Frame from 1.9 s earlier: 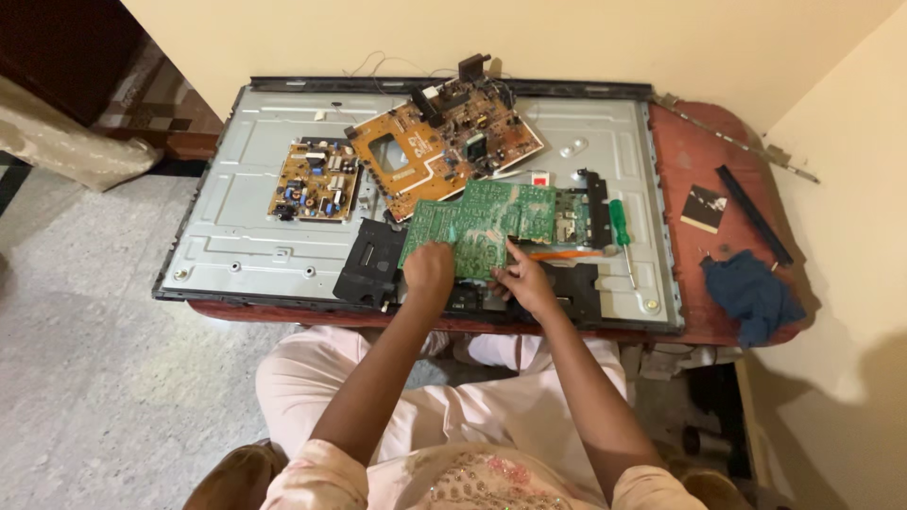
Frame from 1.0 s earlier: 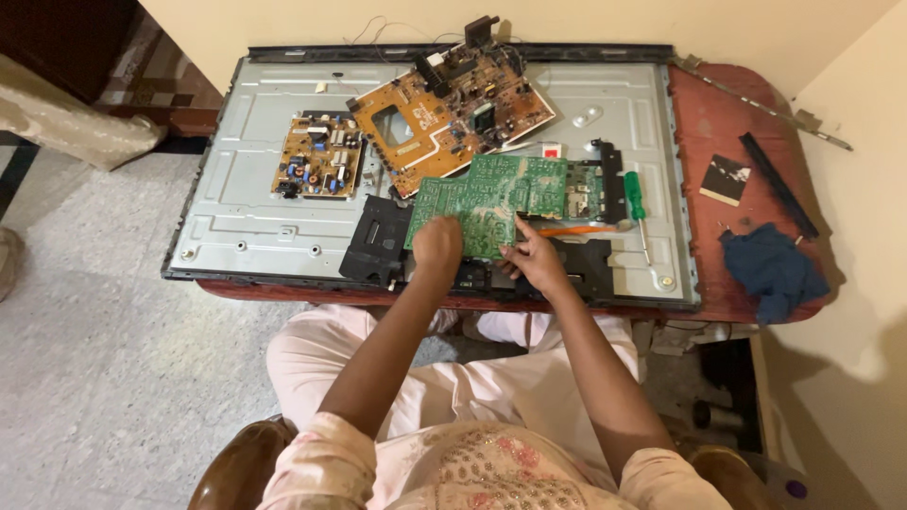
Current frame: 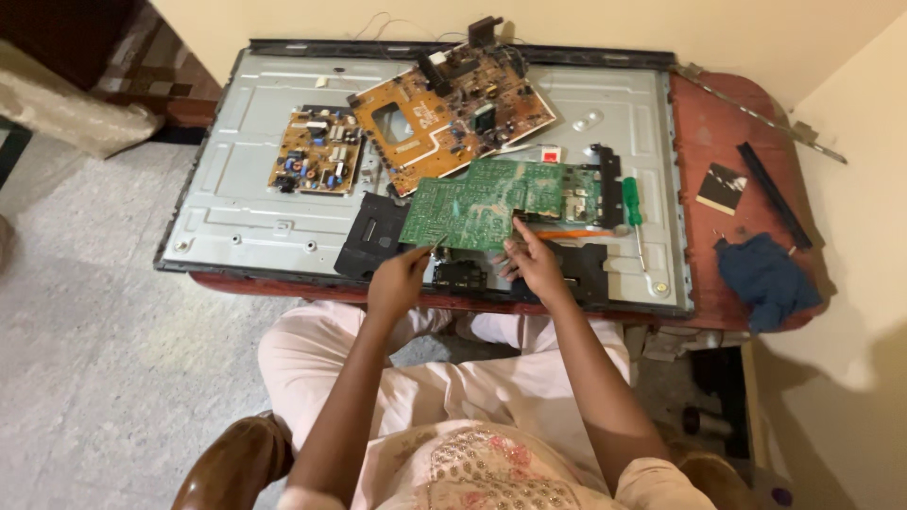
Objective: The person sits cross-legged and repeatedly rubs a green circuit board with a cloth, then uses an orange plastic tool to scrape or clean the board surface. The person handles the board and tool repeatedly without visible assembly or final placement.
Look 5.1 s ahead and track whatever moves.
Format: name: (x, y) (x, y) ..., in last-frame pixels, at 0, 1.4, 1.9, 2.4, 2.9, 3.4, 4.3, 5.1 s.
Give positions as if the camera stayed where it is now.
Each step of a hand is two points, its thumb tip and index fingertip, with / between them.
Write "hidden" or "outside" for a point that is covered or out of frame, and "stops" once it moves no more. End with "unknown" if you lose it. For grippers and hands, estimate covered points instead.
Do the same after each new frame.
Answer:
orange toothbrush: (575, 234) (585, 207) (482, 224) (500, 220) (487, 220) (511, 222) (415, 235) (491, 218)
small thin metal tool with dark handle: (429, 249) (350, 319) (352, 320) (347, 314) stops
left hand: (424, 260)/(427, 248) (343, 319)/(357, 312) (351, 315)/(366, 309) stops
right hand: (507, 244)/(514, 218) (588, 220)/(590, 205) (500, 228)/(491, 215) (519, 234)/(517, 219) (504, 240)/(503, 233) (524, 243)/(524, 229) (436, 264)/(428, 241) (491, 249)/(493, 224)

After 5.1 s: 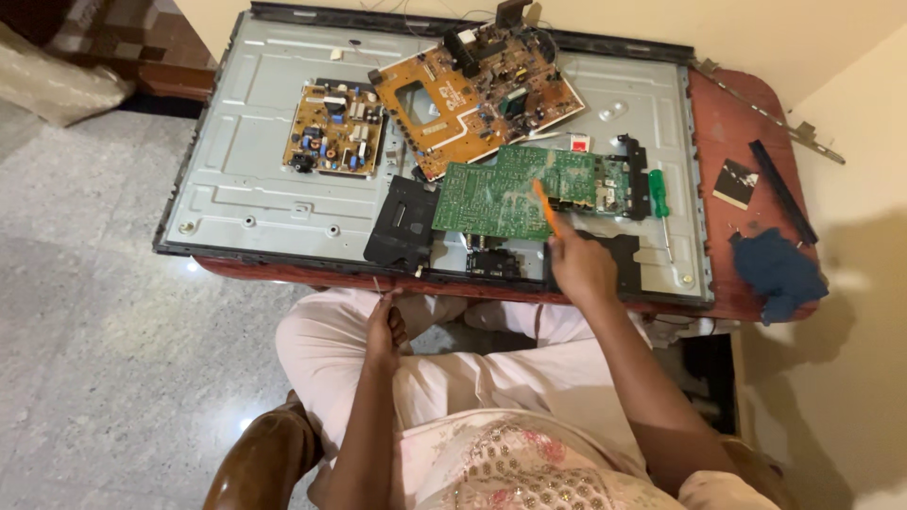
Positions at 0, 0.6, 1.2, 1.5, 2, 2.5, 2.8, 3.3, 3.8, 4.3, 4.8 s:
orange toothbrush: (547, 208) (533, 221) (513, 208) (522, 205) (455, 235) (671, 254) (658, 254) (665, 245) (649, 236) (656, 246) (656, 246)
left hand: (387, 297)/(400, 292) (371, 296)/(390, 287) (371, 302)/(381, 296) (367, 302)/(375, 298) (372, 304)/(378, 292) (364, 298)/(371, 295) (370, 300)/(375, 297) (377, 304)/(375, 297) (381, 307)/(376, 294) (388, 311)/(382, 296) (473, 224)/(469, 208)
right hand: (547, 240)/(548, 214) (544, 256)/(543, 231) (523, 234)/(524, 230) (536, 242)/(534, 215) (478, 271)/(472, 241) (672, 290)/(682, 265) (656, 286)/(662, 261) (664, 280)/(668, 253) (654, 257)/(660, 235) (559, 233)/(552, 228) (533, 241)/(544, 230)

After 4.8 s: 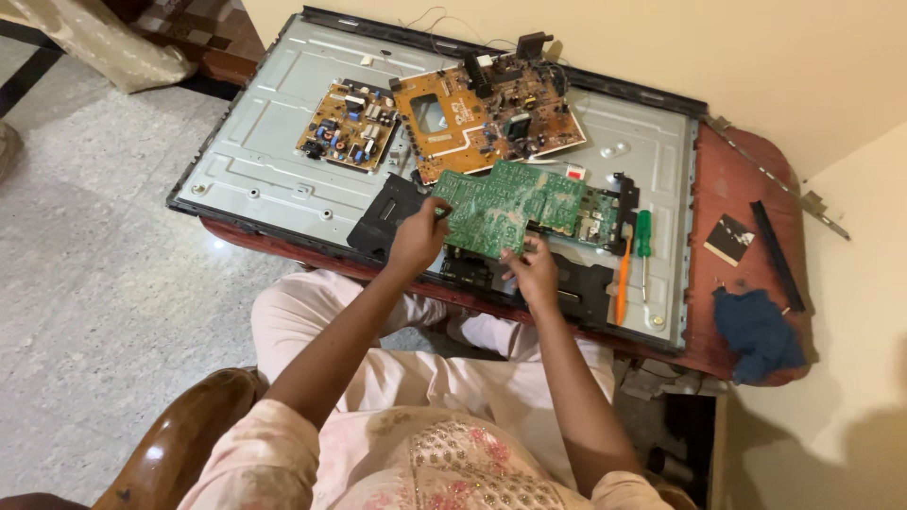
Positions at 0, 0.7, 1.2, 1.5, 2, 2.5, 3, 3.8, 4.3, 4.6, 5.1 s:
left hand: (446, 224)/(445, 208) (462, 218)/(461, 220) (462, 226)/(458, 225) (465, 222)/(462, 222) (466, 221)/(462, 222) (465, 217)/(464, 219) (457, 229)/(457, 235) (460, 229)/(460, 234) (464, 220)/(464, 226) stops
right hand: (504, 251)/(519, 243) (505, 253)/(524, 238) (509, 256)/(531, 227) stops

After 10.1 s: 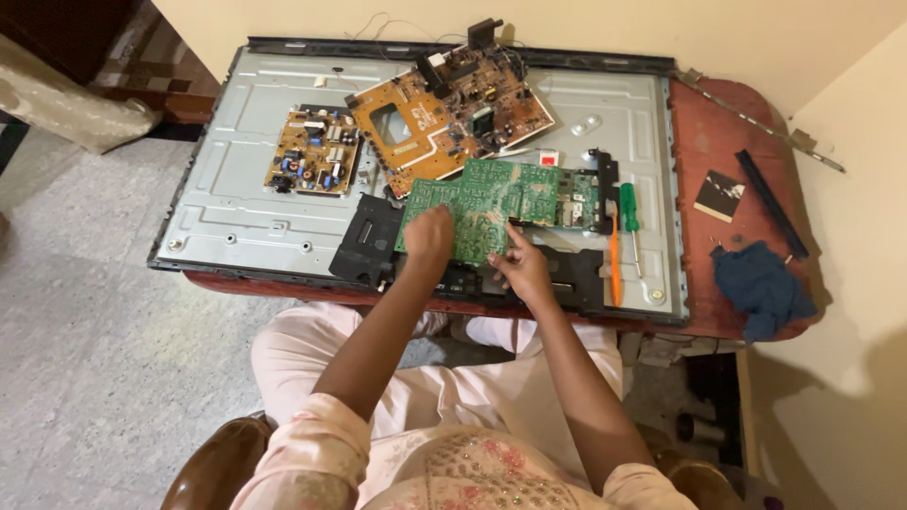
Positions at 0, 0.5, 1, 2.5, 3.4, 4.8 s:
left hand: (441, 216)/(441, 220) (441, 216)/(440, 220) (427, 256)/(430, 247) (432, 254)/(434, 256) (429, 256)/(430, 245) (441, 242)/(443, 237)

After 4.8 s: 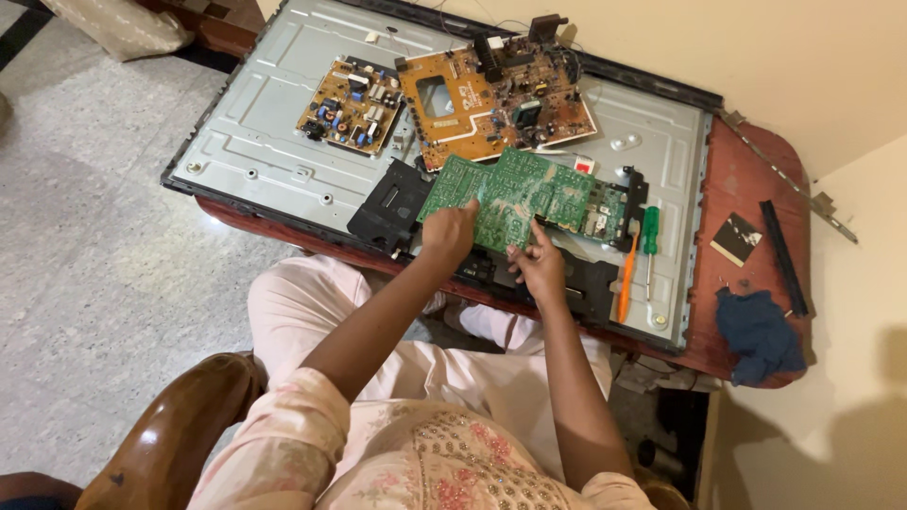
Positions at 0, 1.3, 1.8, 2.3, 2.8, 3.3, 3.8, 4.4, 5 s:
orange toothbrush: (628, 275) (635, 267) (638, 268) (536, 218) (528, 206) (541, 205) (529, 208) (524, 191) (471, 213)
small thin metal tool with dark handle: hidden (425, 296) (406, 285) (410, 287) (410, 286) (413, 285) (410, 284) (410, 278) (403, 282)
left hand: (463, 222)/(466, 217) (422, 300)/(427, 302) (404, 292)/(409, 295) stops
right hand: (509, 249)/(533, 221) (613, 277)/(630, 264) (632, 295)/(649, 276) (543, 236)/(544, 225) (527, 224)/(526, 213) (536, 218)/(540, 206) (522, 222)/(528, 211) (516, 205)/(520, 206) (473, 239)/(475, 236)

